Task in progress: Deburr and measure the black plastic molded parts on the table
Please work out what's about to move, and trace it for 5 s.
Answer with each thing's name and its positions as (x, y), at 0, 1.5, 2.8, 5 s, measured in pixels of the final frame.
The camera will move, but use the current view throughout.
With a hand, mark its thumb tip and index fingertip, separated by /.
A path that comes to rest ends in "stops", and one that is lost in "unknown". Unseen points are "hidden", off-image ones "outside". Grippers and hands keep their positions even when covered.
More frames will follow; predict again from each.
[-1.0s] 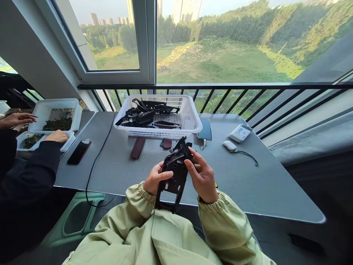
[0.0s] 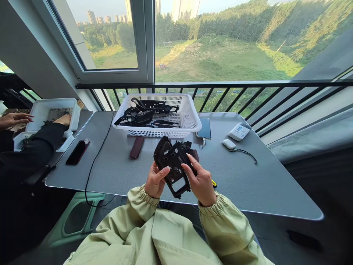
black plastic molded bezel: (172, 168) (170, 176) (287, 239) hidden
black caliper: (186, 160) (175, 177) stops
left hand: (169, 166)/(167, 158) (175, 164)/(170, 161) (281, 254)/(287, 240) (151, 157)/(143, 150)
right hand: (183, 164)/(183, 153) (181, 167)/(176, 168) (292, 242)/(292, 233) (203, 128)/(203, 127)

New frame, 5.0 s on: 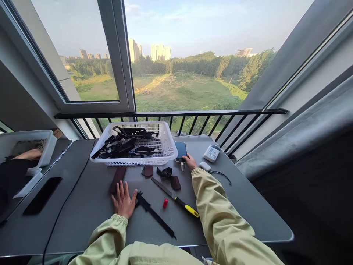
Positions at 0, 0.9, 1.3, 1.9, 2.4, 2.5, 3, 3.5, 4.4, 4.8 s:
black plastic molded bezel: (146, 150) (146, 150) (146, 150) (146, 150) (146, 150) (146, 150) (146, 150) (148, 148) (142, 142) (137, 160)
right hand: (182, 153)/(182, 151) (182, 153)/(182, 152) (186, 152)/(185, 151) (192, 155)/(194, 154) (190, 156)/(191, 154) (189, 156)/(190, 154) (188, 152)/(190, 151) (146, 143)/(148, 141) (148, 144)/(149, 144) (145, 162)/(147, 167)

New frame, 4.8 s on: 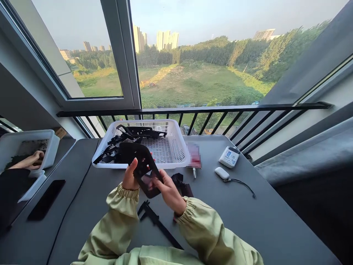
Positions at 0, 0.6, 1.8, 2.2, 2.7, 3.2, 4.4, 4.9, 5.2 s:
black plastic molded bezel: (143, 169) (146, 190) (136, 198) (147, 212) (153, 230) (155, 235) (152, 203) (152, 204) (150, 201)
black caliper: (159, 225) (159, 225) (170, 205) (166, 221) (170, 230) (176, 237) (172, 210) stops
left hand: (136, 157)/(146, 151) (136, 173)/(149, 173) (129, 178)/(139, 181) (144, 188)/(155, 193) (147, 200)/(160, 209) (148, 208)/(163, 214) (141, 185)/(156, 185) (143, 188)/(156, 184) (140, 181)/(153, 182)
right hand: (153, 173)/(154, 177) (157, 209)/(151, 199) (170, 208)/(168, 205) (167, 228)/(159, 220) (174, 239)/(169, 226) (181, 251)/(175, 229) (175, 214)/(169, 202) (175, 215)/(168, 201) (175, 218)/(169, 200)

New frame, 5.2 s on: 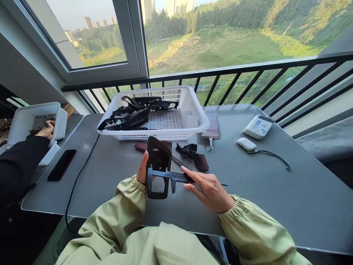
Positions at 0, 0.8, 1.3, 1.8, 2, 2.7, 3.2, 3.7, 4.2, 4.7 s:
black plastic molded bezel: (158, 167) (151, 161) (154, 163) (154, 164) (156, 168) (155, 170) (155, 170) (156, 169) (140, 156) (140, 156)
black caliper: (180, 177) (179, 186) (179, 189) (178, 189) (179, 185) (183, 164) stops
left hand: (147, 148)/(161, 149) (138, 147)/(154, 145) (140, 144)/(157, 146) (141, 145)/(158, 147) (145, 146)/(160, 149) (150, 148)/(164, 150) (152, 148)/(164, 151) (151, 148)/(163, 151) (123, 155)/(130, 142) (124, 154)/(134, 141)
right hand: (186, 183)/(180, 167) (180, 190)/(190, 190) (182, 192)/(179, 184) (181, 192)/(173, 178) (182, 189)/(175, 180) (183, 170)/(181, 158) (182, 172)/(180, 160) (183, 169)/(182, 160) (183, 170)/(181, 160) (182, 173)/(179, 159)

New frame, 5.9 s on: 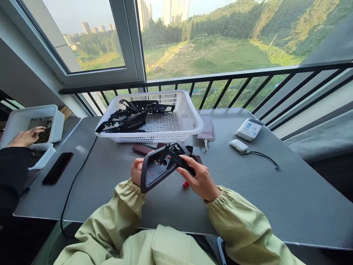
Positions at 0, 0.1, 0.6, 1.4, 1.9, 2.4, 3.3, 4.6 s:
black plastic molded bezel: (160, 167) (158, 168) (155, 169) (154, 168) (156, 169) (157, 169) (139, 160) (159, 175)
black caliper: (181, 162) (179, 163) (183, 163) (180, 167) (184, 164) (188, 159) (183, 163) hidden
left hand: (145, 151)/(157, 153) (149, 152)/(161, 156) (151, 151)/(162, 155) (149, 151)/(160, 154) (151, 151)/(162, 155) (148, 163)/(158, 154) (153, 169)/(131, 149) (140, 160)/(153, 160)
right hand: (179, 167)/(176, 156) (177, 169)/(174, 158) (180, 167)/(177, 153) (178, 172)/(175, 159) (181, 167)/(180, 157) (185, 163)/(186, 153) (180, 167)/(179, 154) (172, 190)/(170, 179)

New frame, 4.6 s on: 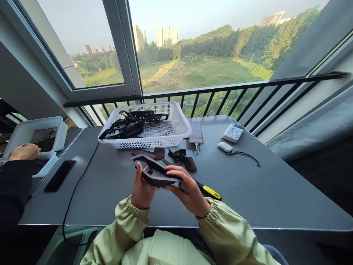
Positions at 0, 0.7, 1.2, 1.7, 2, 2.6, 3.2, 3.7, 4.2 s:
black plastic molded bezel: (157, 172) (159, 206) (160, 197) (161, 195) (163, 197) (161, 197) (160, 204) (161, 204) (166, 216)
metal file with yellow and black handle: (197, 184) (197, 184) (179, 171) (184, 164) (201, 173) (217, 183) (216, 200) (187, 200) (186, 202)
left hand: (140, 161)/(151, 161) (168, 180)/(163, 184) (163, 175)/(165, 169) (164, 179)/(166, 172) (167, 180)/(169, 174) (167, 182)/(170, 171) (165, 188)/(166, 174) (161, 184)/(163, 186) (161, 188)/(163, 187)
right hand: (168, 185)/(166, 175) (167, 184)/(170, 191) (180, 174)/(178, 169) (183, 166)/(177, 160) (182, 176)/(178, 173) (189, 181)/(183, 175) (189, 193)/(182, 183) (185, 194)/(176, 184) (183, 198)/(175, 188)

